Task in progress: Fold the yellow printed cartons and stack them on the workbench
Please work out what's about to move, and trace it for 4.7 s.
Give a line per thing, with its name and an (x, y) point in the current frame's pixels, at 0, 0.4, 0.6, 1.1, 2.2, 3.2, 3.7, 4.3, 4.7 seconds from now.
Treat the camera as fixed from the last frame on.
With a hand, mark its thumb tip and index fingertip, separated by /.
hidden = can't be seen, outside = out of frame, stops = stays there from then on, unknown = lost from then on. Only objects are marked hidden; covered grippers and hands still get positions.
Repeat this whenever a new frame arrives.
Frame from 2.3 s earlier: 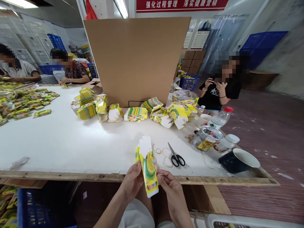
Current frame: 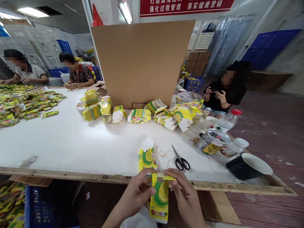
yellow printed carton: (148, 157) (148, 157) (148, 157) (148, 156) (152, 178) (161, 201) (159, 197) (169, 204) hidden
left hand: (157, 189)/(157, 172) (156, 187)/(157, 169) (158, 188)/(159, 170) (150, 177)/(153, 163) (149, 172)/(153, 167) (156, 190)/(154, 171) (156, 188)/(159, 174) (167, 196)/(166, 181) (154, 180)/(155, 166)
right hand: (171, 179)/(165, 173) (159, 182)/(159, 173) (162, 180)/(160, 173) (221, 213)/(219, 206) (156, 181)/(155, 181) (167, 181)/(167, 186) (165, 185)/(164, 175) (172, 185)/(168, 181) (225, 221)/(224, 214)

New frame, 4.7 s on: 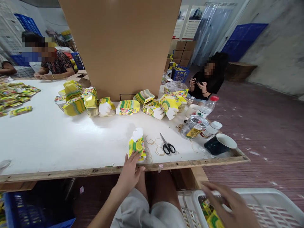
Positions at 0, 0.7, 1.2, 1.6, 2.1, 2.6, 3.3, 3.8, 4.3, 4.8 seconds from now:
yellow printed carton: (138, 146) (140, 157) (140, 164) (145, 167) (149, 183) (148, 180) hidden hidden hidden hidden
yellow printed carton: hidden hidden hidden hidden (139, 146) (139, 146) (140, 146) (147, 149) (143, 168) (146, 167)
left hand: (144, 166)/(144, 153) (132, 155)/(136, 150) (137, 160)/(142, 155) (142, 167)/(137, 151) (147, 179)/(145, 159) (147, 176)/(147, 159) (142, 168)/(142, 153) (137, 163)/(138, 153) (141, 164)/(147, 159) (143, 166)/(137, 152)
right hand: (201, 189)/(201, 184) (149, 159)/(149, 157) (144, 167)/(145, 167) (149, 167)/(151, 154) (159, 165)/(158, 158) (151, 170)/(150, 161) unknown

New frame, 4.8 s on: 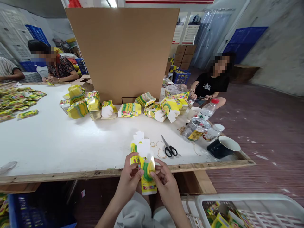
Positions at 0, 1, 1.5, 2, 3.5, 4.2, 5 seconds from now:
yellow printed carton: (147, 170) (148, 180) (155, 187) hidden hidden hidden hidden
yellow printed carton: hidden (139, 149) (139, 149) (140, 150) (145, 172) (146, 185) (152, 188)
left hand: (145, 168)/(138, 155) (147, 175)/(149, 162) (155, 182)/(153, 167) (143, 167)/(147, 159) (142, 169)/(139, 154) (143, 180)/(143, 158) (152, 184)/(150, 167)
right hand: (152, 171)/(152, 161) (154, 170)/(152, 161) (159, 170)/(156, 166) unknown

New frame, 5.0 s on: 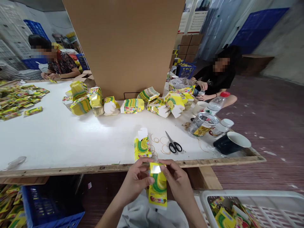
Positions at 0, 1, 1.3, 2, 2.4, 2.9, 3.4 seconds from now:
yellow printed carton: (143, 146) (144, 145) (145, 152) (146, 161) (151, 174) stops
left hand: (158, 181)/(155, 164) (144, 167)/(146, 153) (136, 155)/(137, 148) (144, 160)/(139, 149) (147, 170)/(145, 154) (149, 175)/(148, 155) (149, 172)/(149, 152)
right hand: (162, 165)/(159, 163) (151, 151)/(152, 151) (153, 153)/(153, 153) (150, 162)/(150, 165) (157, 161)/(155, 153) (163, 158)/(161, 155) (158, 162)/(154, 157)

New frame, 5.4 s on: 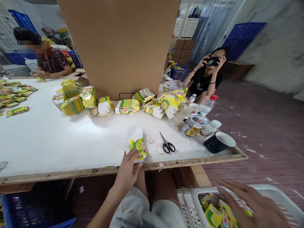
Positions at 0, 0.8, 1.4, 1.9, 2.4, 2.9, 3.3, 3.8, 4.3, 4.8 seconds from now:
yellow printed carton: (138, 147) (140, 161) (144, 161) (149, 182) (149, 174) (148, 177) (151, 177) hidden hidden hidden
yellow printed carton: hidden hidden hidden (138, 146) (138, 146) (138, 146) (138, 146) (138, 146) (144, 146) (140, 163)
left hand: (143, 164)/(145, 153) (134, 155)/(140, 154) (142, 160)/(136, 148) (146, 179)/(142, 162) (146, 171)/(144, 157) (146, 172)/(143, 157) (148, 175)/(149, 164) (143, 162)/(144, 151) (137, 156)/(136, 148) (137, 156)/(142, 153)

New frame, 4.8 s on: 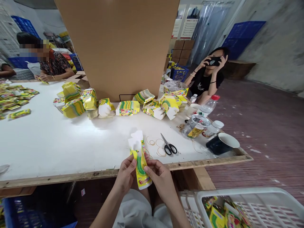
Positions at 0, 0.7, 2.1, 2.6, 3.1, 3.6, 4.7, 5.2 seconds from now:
yellow printed carton: (141, 166) (149, 182) hidden hidden hidden hidden hidden hidden
yellow printed carton: hidden (137, 148) (139, 149) (142, 147) (143, 165) (143, 163) (151, 181) (149, 178)
left hand: (138, 159)/(142, 156) (146, 177)/(144, 161) (143, 166)/(142, 152) (138, 160)/(137, 150) (140, 160)/(145, 156) (139, 157)/(141, 156) (147, 177)/(145, 154) (147, 174)/(146, 156)
right hand: (145, 165)/(145, 165) (153, 165)/(150, 166) (197, 184)/(197, 180) (150, 151)/(150, 153) (147, 165)/(147, 164) (146, 165)/(148, 172) (160, 160)/(158, 157) (152, 167)/(151, 159)

